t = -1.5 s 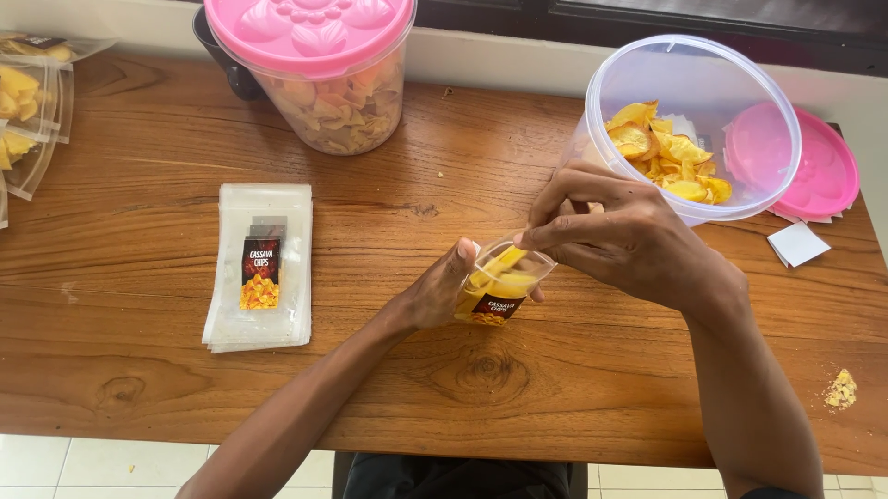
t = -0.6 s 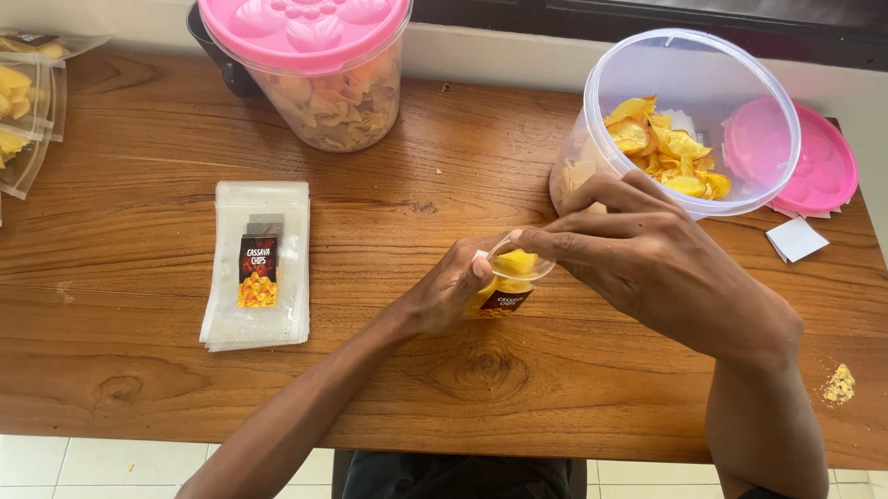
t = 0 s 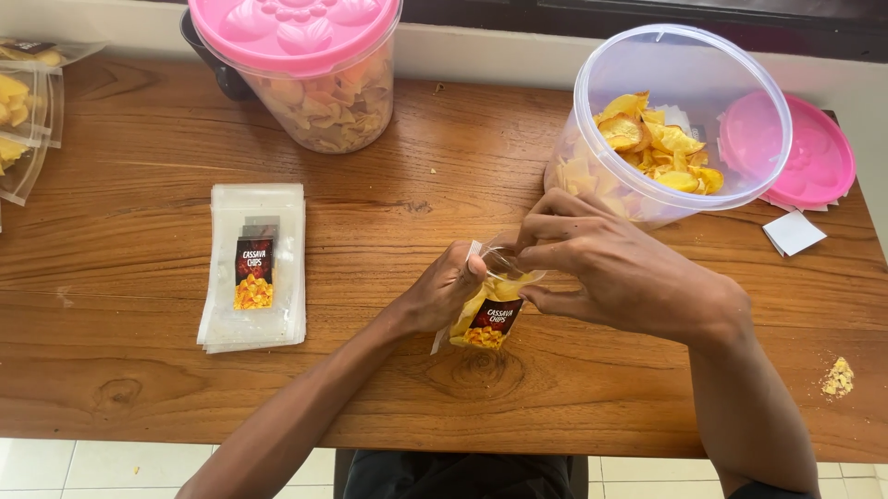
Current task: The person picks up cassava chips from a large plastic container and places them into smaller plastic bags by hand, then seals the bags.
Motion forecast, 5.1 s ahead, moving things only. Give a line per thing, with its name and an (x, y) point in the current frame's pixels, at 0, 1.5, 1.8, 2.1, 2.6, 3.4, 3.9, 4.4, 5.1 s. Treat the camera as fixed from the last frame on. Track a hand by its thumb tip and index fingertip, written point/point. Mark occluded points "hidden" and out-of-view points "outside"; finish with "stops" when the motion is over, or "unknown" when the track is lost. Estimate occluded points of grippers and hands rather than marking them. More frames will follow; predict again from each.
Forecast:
clear cassava chips pouch: (488, 308) (500, 282) (502, 281) (489, 286) (490, 265) (80, 131) outside outside outside
left hand: (477, 263)/(478, 288) (505, 225)/(512, 245) (496, 221)/(507, 243) (503, 223)/(510, 257) (464, 340)/(478, 262) (221, 308)/(206, 297) (265, 356)/(250, 331) (269, 339)/(252, 326) (285, 342)/(279, 320)
right hand: (519, 311)/(507, 274) (532, 232)/(527, 246) (537, 222)/(527, 234) (527, 247)/(521, 246) (527, 238)/(524, 236) outside outside (162, 194)/(175, 189) (271, 215)/(268, 196)

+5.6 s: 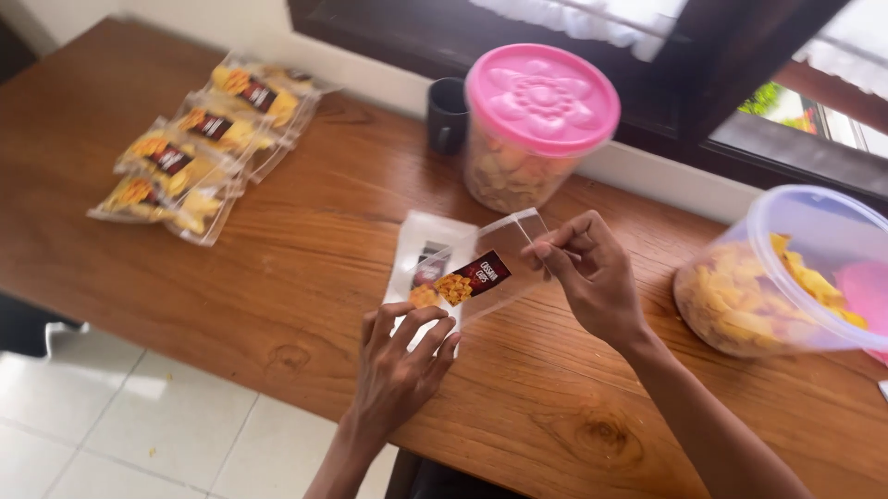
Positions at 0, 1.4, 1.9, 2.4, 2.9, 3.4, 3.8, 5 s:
clear cassava chips pouch: (481, 272) (631, 276) (604, 271) (640, 284) (653, 286) (663, 319) (665, 327) (652, 321)
left hand: (457, 329)/(452, 325) (664, 320)/(651, 319) (650, 326)/(634, 334) (637, 317)/(628, 329) (658, 359)/(631, 366) (589, 284)/(610, 261) (639, 330)/(683, 291) (645, 348)/(634, 299)
right hand: (538, 246)/(555, 250) (650, 341)/(653, 306) (638, 323)/(644, 327) (662, 309)/(655, 310) (653, 313)/(665, 285) (689, 352)/(685, 305) (680, 350)/(667, 332) (736, 280)/(726, 260)

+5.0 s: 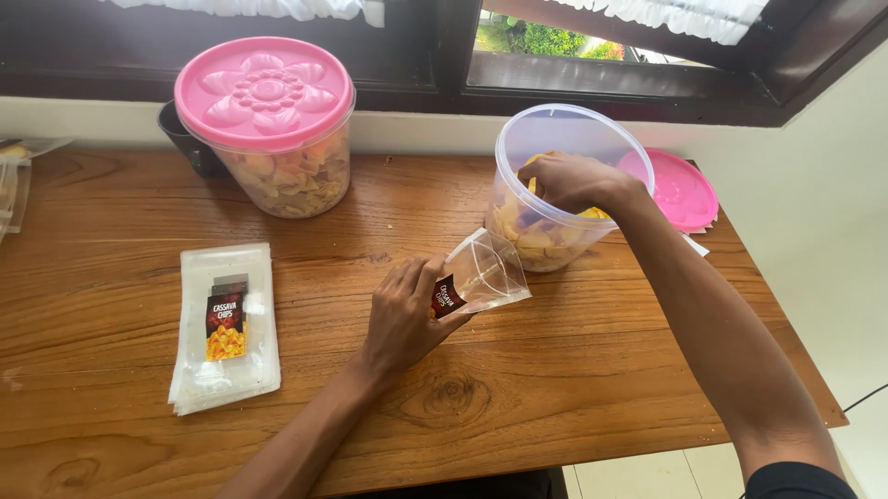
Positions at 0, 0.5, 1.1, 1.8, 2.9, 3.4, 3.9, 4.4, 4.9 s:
clear cassava chips pouch: (469, 283) (467, 282) (465, 278) (473, 283) (456, 269) (464, 271) (464, 274) (455, 265) (452, 263)
curled yellow cassava chip: hidden hidden (565, 171) (527, 243) (453, 272) (452, 278) (453, 281) hidden hidden
round yellow cassava chip: hidden hidden hidden hidden hidden hidden (545, 183) (512, 213) (446, 267)
left hand: (474, 309)/(445, 268) (471, 307)/(445, 265) (470, 303)/(444, 249) (483, 309)/(448, 242) (471, 301)/(432, 229) (471, 303)/(441, 247) (471, 303)/(443, 250) (468, 290)/(428, 240) (466, 291)/(424, 236)
right hand: (535, 219)/(525, 203) (535, 207)/(538, 200) (558, 177)/(547, 156) (543, 229)/(521, 211) (504, 250)/(488, 258) (566, 179)/(554, 172) (542, 190)/(539, 183) (525, 223)/(519, 202) (523, 199)/(511, 198)

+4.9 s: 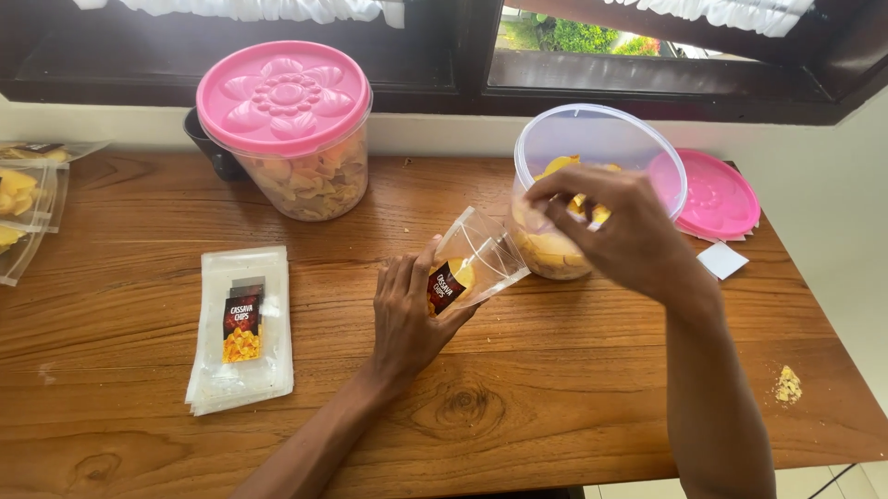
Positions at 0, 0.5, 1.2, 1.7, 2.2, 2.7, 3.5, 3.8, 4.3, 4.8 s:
clear cassava chips pouch: (466, 270) (474, 278) (474, 276) (470, 274) (466, 272) (465, 273) (471, 284) (473, 288) (474, 297) (468, 301)
long yellow cassava chip: hidden hidden (580, 168) (528, 239) (489, 261) (480, 267) (493, 271) (495, 270) (470, 280) (465, 282)
left hand: (480, 299)/(437, 241) (482, 309)/(448, 244) (486, 302)/(445, 245) (484, 298)/(438, 243) (485, 302)/(432, 244) (480, 297)/(429, 242) (483, 306)/(440, 235) (478, 303)/(456, 246) (480, 304)/(454, 245) (492, 323)/(465, 247)
right hand: (539, 206)/(527, 205) (591, 183)/(592, 167) (597, 153)/(596, 147) (541, 229)/(561, 228) (483, 239)/(506, 232) (491, 250)/(499, 235) (495, 254)/(498, 238) (496, 248)/(502, 232) (498, 245)/(479, 257) (484, 288)/(469, 266)

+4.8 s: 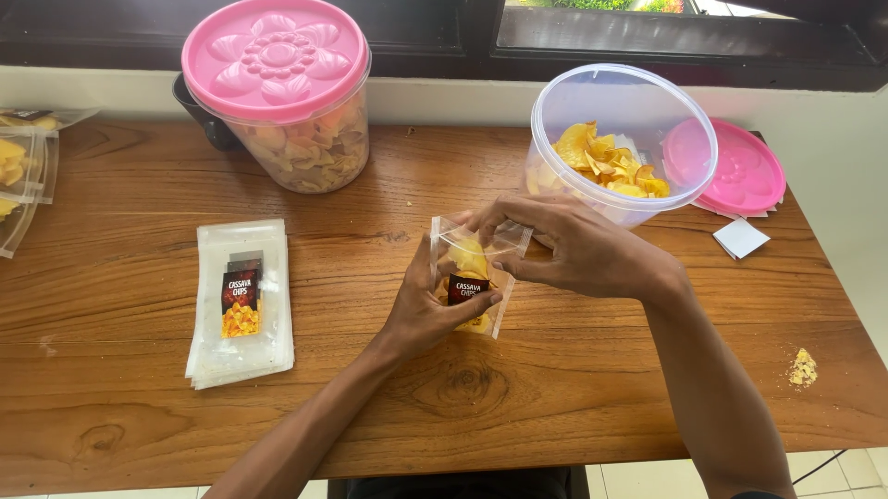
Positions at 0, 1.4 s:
left hand: (496, 300)/(469, 220) (473, 292)/(447, 230)
right hand: (489, 265)/(473, 241) (588, 124)/(596, 133)

